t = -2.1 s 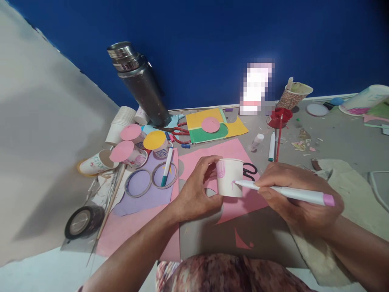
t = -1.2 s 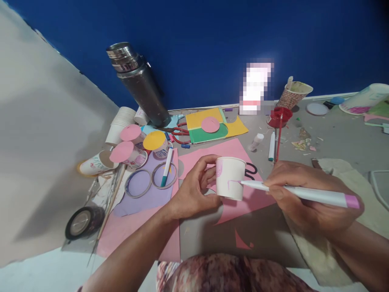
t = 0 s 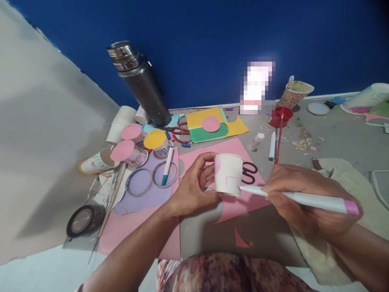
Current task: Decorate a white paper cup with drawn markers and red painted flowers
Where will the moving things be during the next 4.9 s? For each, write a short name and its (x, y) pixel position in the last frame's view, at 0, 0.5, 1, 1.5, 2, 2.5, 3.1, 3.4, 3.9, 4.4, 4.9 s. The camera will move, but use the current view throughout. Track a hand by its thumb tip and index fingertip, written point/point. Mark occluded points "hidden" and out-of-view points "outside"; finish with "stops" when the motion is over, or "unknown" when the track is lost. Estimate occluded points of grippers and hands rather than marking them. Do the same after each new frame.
white marker with pink end: (300, 198) (292, 203) (298, 203) (304, 197) (303, 198) (304, 198) (294, 203) (298, 201) (306, 198) (301, 196) (301, 196)
right hand: (269, 190)/(269, 201) (260, 194)/(258, 202) (264, 191)/(264, 204) (273, 185)/(271, 200) (270, 186)/(270, 200) (270, 186)/(270, 199) (262, 193)/(261, 201) unknown

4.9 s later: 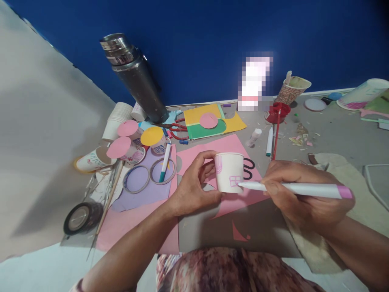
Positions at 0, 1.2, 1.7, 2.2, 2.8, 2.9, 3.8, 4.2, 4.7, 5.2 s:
white paper cup with pink drawings: (229, 172) (229, 171) (229, 172) (231, 179) (232, 151) (229, 154) (229, 168) stops
white marker with pink end: (296, 189) (296, 190) (296, 181) (272, 156) (274, 165) (266, 171) (268, 163) (273, 173) stops
left hand: (226, 197)/(219, 159) (226, 196)/(218, 158) (226, 198)/(220, 160) (220, 199)/(228, 155) (233, 192)/(222, 155) (236, 192)/(218, 151) (223, 182)/(215, 155) (219, 180)/(216, 157) (219, 179)/(220, 160) (222, 179)/(220, 160)
right hand: (267, 177)/(267, 194) (268, 178)/(267, 195) (267, 174)/(267, 186) (253, 161)/(250, 154) (252, 163)/(254, 164) (248, 169)/(246, 172) (251, 160)/(251, 160) (253, 169)/(249, 165) (249, 170)/(246, 170) (249, 170)/(246, 171)

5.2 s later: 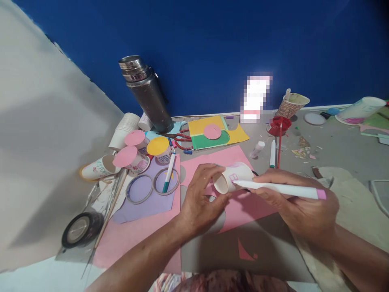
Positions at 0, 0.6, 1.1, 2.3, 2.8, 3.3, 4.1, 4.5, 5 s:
white marker with pink end: (280, 189) (281, 189) (280, 189) (283, 192) (281, 192) (290, 189) (282, 176) (273, 181) (270, 168)
left hand: (227, 191)/(226, 171) (227, 193)/(227, 172) (229, 194)/(227, 172) (230, 195)/(227, 172) (229, 194)/(227, 172) (230, 194)/(226, 172) (231, 197)/(223, 162) (233, 195)/(218, 160) (230, 195)/(226, 162)
right hand: (257, 183)/(253, 184) (257, 183)/(254, 185) (257, 184)/(254, 187) (258, 185)/(254, 190) (257, 184)/(253, 190) (265, 180)/(261, 187) (262, 170)/(262, 174) (255, 180)/(254, 177) (247, 191)/(251, 164)

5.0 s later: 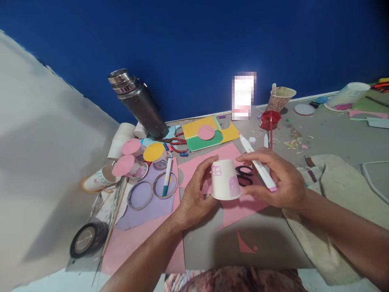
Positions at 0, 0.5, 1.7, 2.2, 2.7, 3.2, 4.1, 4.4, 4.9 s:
white marker with pink end: (257, 163) (282, 170) (264, 183) (265, 184) (269, 183) stops
left hand: (225, 192)/(218, 161) (221, 190)/(218, 162) (219, 191)/(224, 167) stops
right hand: (239, 187)/(239, 161) (263, 173)/(252, 164) (246, 181)/(238, 180) (247, 182)/(240, 182) (250, 178)/(244, 180) stops

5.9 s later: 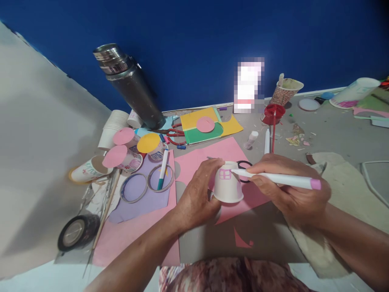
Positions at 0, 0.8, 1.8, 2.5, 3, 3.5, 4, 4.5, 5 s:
white paper cup with pink drawings: (227, 182) (228, 182) (228, 182) (230, 177) (229, 174) (227, 176) (226, 178) (227, 181) (229, 182)
white marker with pink end: (277, 178) (280, 179) (276, 178) (269, 158) (251, 160) (282, 164) (287, 170) (278, 174) (278, 172)
left hand: (220, 189)/(227, 165) (220, 190)/(226, 165) (220, 193)/(225, 165) (230, 202)/(221, 159) (232, 209)/(219, 152) (225, 199)/(219, 157) (217, 198)/(222, 161) (214, 200)/(224, 162) (215, 201)/(228, 163)
right hand: (252, 174)/(245, 176) (254, 176)/(249, 177) (252, 176)/(247, 180) (246, 180)/(246, 149) (233, 196)/(233, 152) (263, 168)/(258, 153) (257, 171)/(254, 170) (254, 177)/(246, 173) (253, 173)/(248, 172)

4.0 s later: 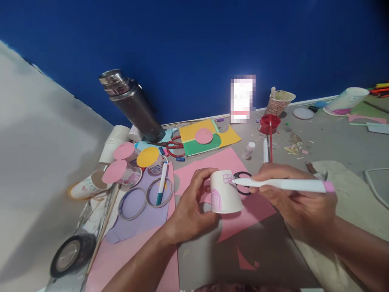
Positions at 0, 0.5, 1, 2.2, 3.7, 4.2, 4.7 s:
white paper cup with pink drawings: (226, 192) (227, 195) (229, 196) (230, 197) (230, 195) (232, 196) (232, 197)
white marker with pink end: (284, 185) (276, 189) (276, 186) (284, 188) (288, 184) (288, 184) (285, 186)
right hand: (255, 185)/(251, 184) (252, 191)/(244, 187) (251, 187)/(246, 187) (257, 186)/(253, 189) (258, 183)/(257, 194) stops

